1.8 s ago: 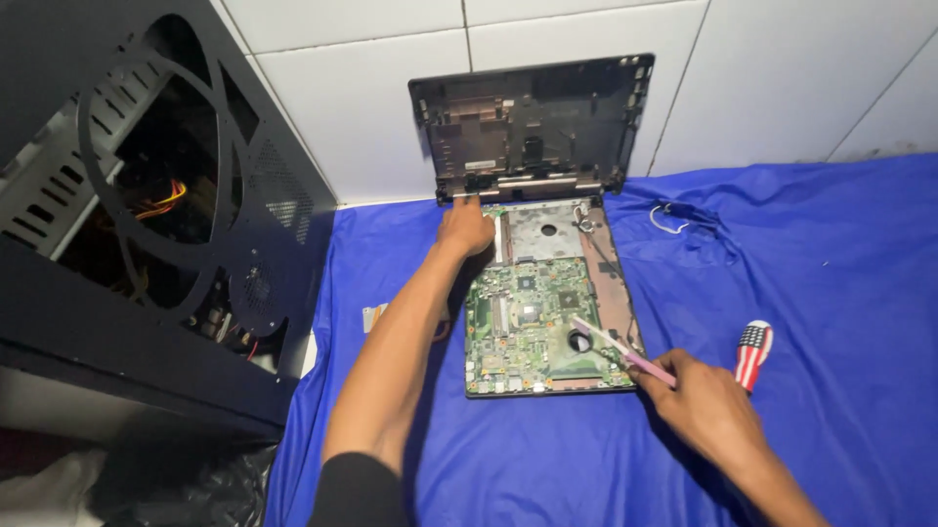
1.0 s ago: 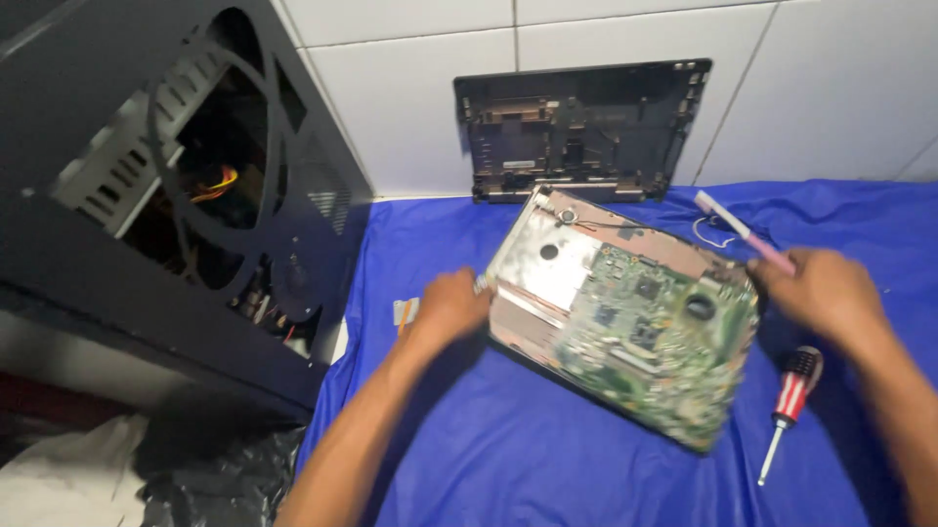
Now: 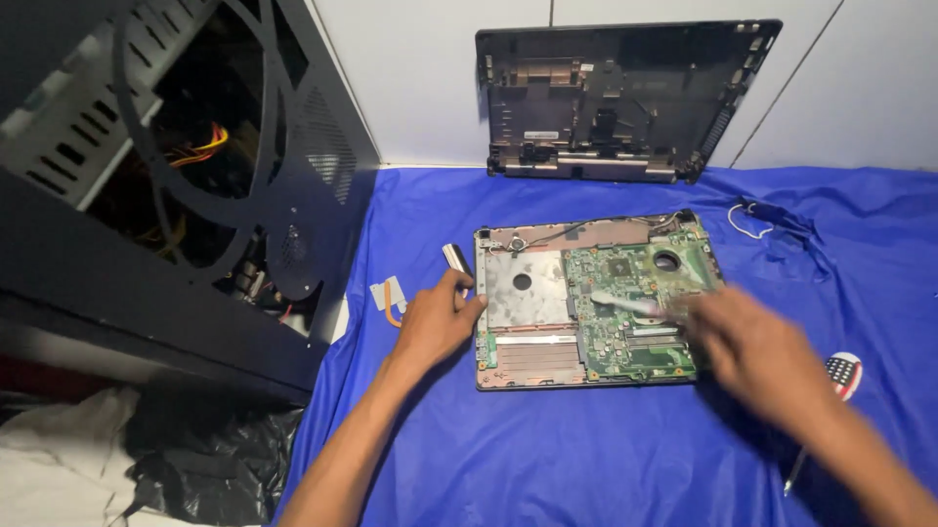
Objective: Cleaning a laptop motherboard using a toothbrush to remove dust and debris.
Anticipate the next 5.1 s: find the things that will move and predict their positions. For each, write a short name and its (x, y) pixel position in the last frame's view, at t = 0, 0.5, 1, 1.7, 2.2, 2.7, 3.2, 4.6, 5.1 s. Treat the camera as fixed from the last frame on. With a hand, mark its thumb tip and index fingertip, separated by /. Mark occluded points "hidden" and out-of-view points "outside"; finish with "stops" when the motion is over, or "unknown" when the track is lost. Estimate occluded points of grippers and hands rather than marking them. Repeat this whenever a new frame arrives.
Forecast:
pink and white toothbrush: (663, 310) (604, 384) (606, 409) (513, 395) (505, 380) (557, 408) (699, 372) (695, 320) (684, 308)
left hand: (482, 300)/(470, 288) (484, 304)/(479, 273) (481, 308)/(481, 275) (476, 318)/(474, 306) (476, 317)/(473, 305) (476, 316)/(474, 306) (561, 372)/(555, 320) (591, 387)/(576, 298) (591, 385)/(576, 297)
right hand: (700, 334)/(679, 306) (613, 440)/(608, 391) (619, 466)/(614, 418) (516, 453)/(517, 404) (507, 441)/(507, 387) (580, 463)/(575, 429) (734, 383)/(716, 367) (729, 289)/(744, 304) (718, 274)/(734, 293)

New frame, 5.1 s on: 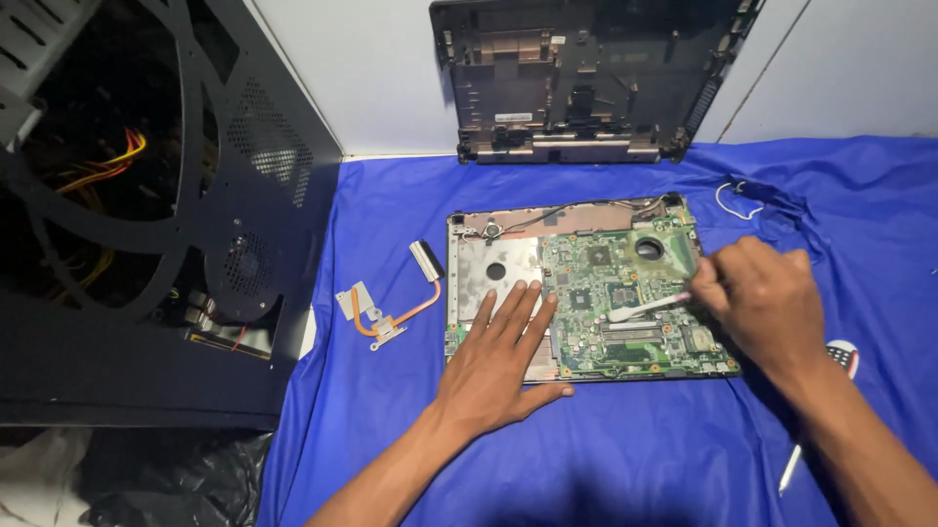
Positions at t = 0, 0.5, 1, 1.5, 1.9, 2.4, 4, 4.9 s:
pink and white toothbrush: (671, 300) (684, 307) (689, 300) (699, 274) (719, 302) (728, 293) (737, 294) (588, 308)
left hand: (575, 392)/(555, 298) (574, 394)/(556, 298) (574, 393)/(555, 300) (553, 393)/(550, 301) stops
right hand: (706, 263)/(724, 283) (727, 268)/(747, 284) (722, 272)/(751, 294) (721, 281)/(728, 273) (738, 303)/(745, 298) (747, 294)/(766, 292) (757, 266)/(792, 291) (621, 360)/(599, 319)

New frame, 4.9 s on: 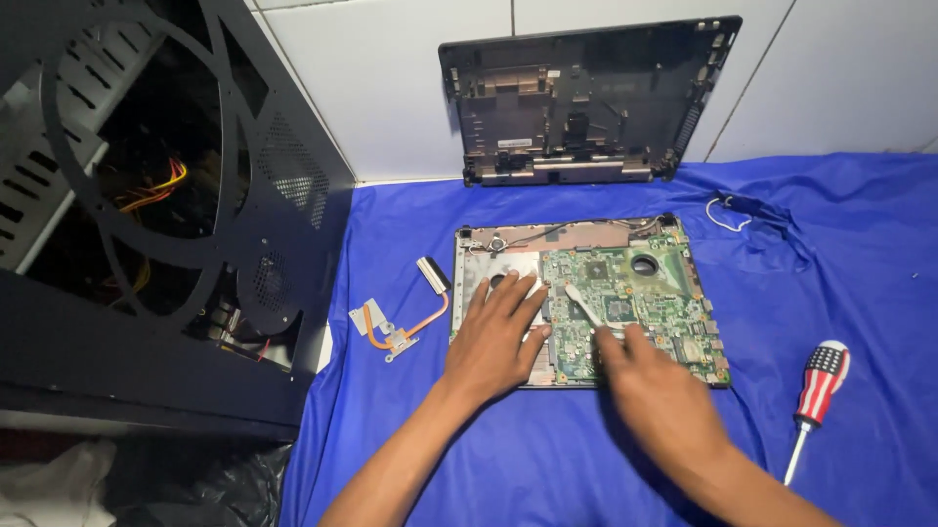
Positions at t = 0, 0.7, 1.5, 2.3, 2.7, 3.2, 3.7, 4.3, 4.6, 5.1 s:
pink and white toothbrush: (595, 321) (574, 288) (562, 326) (582, 350) (571, 373) (567, 347) (578, 408) (635, 374) (633, 372) (642, 318)
right hand: (628, 370)/(606, 331) (586, 334)/(579, 310) (574, 355)/(571, 355) (605, 405)/(588, 364) (589, 420)/(577, 380) (580, 392)/(572, 364) (606, 463)/(585, 417) (694, 400)/(649, 380) (694, 397)/(649, 374) (688, 320)/(654, 311)

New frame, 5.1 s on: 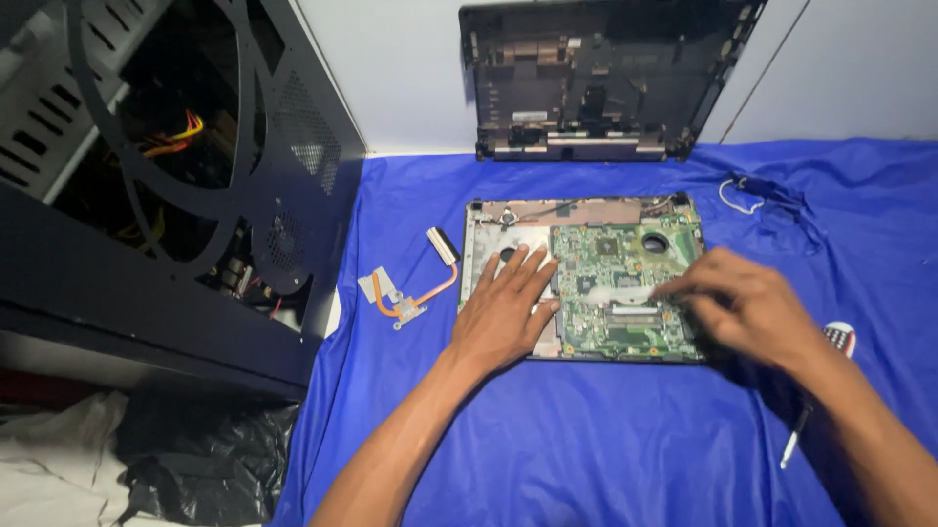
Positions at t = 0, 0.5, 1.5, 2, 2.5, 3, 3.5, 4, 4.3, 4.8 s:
pink and white toothbrush: (648, 294) (681, 255) (735, 293) (726, 282) (752, 289) (756, 301) (752, 299) (750, 293) (734, 291) (727, 290)
right hand: (694, 298)/(660, 288) (714, 273)/(688, 264) (761, 264)/(788, 282) (758, 248)/(783, 273) (791, 258)/(812, 277) (784, 267)/(808, 284) (762, 263)/(794, 274) (766, 250)/(792, 269) (764, 249)/(790, 268) (750, 255)/(782, 276)

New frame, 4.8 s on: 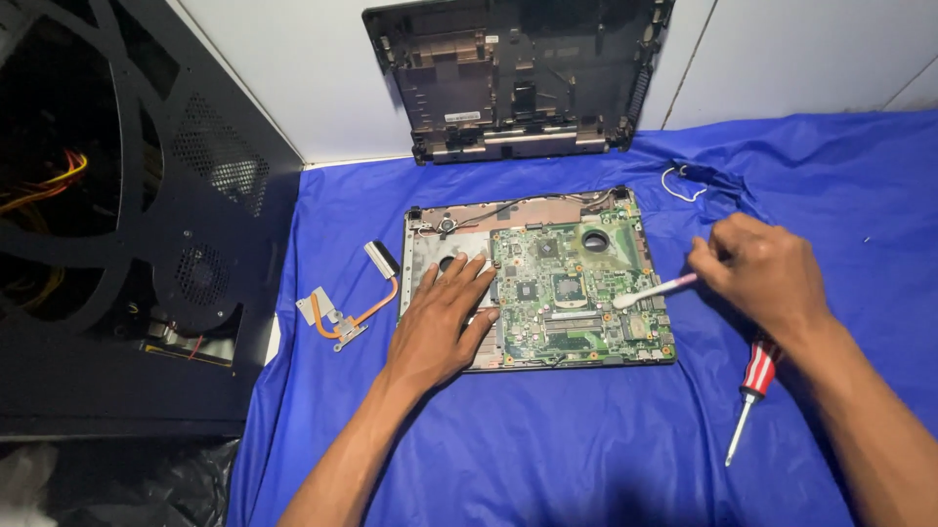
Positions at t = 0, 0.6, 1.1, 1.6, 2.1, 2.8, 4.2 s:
pink and white toothbrush: (671, 285) (684, 321) (702, 311) (692, 301) (657, 269) (493, 249) (494, 251)
left hand: (495, 312)/(494, 270) (495, 312)/(494, 269) (494, 312)/(494, 270) (494, 312)/(494, 270) (496, 305)/(494, 270) (482, 272)/(484, 280) (487, 255)/(483, 260)
right hand: (692, 248)/(723, 268) (701, 269)/(731, 283) (716, 261)/(751, 279) (706, 255)/(736, 275) (689, 239)/(700, 250) (615, 316)/(622, 260) (608, 317)/(615, 237)

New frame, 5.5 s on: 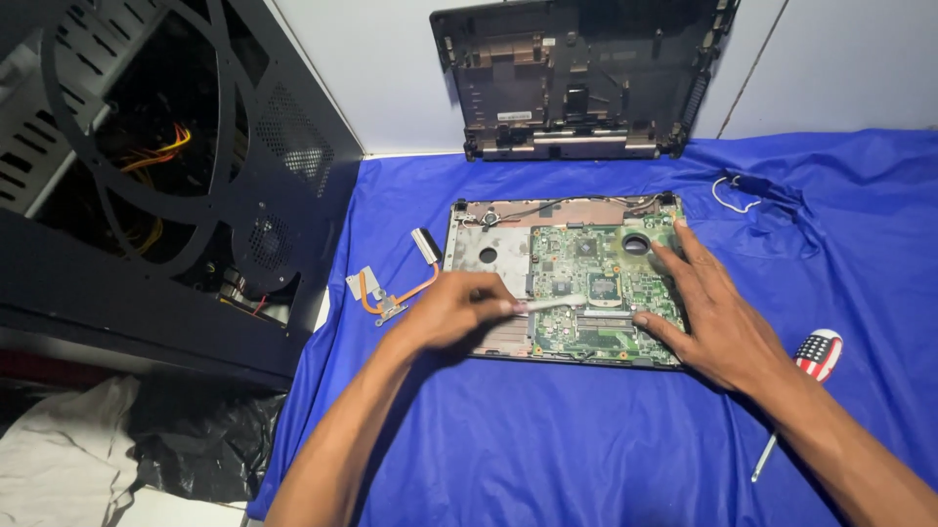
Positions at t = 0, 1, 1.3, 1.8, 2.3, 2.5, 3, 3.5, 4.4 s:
pink and white toothbrush: (528, 306) (490, 327) (494, 329) (514, 341) (505, 333) (509, 330) (510, 270) (509, 247) (556, 277)
left hand: (512, 298)/(508, 300) (478, 332)/(471, 338) (484, 338)/(479, 345) (495, 342)/(492, 348) (488, 336)/(483, 344) (489, 329)/(487, 334) (495, 284)/(490, 279) (507, 253)/(505, 261) (549, 277)/(540, 285)

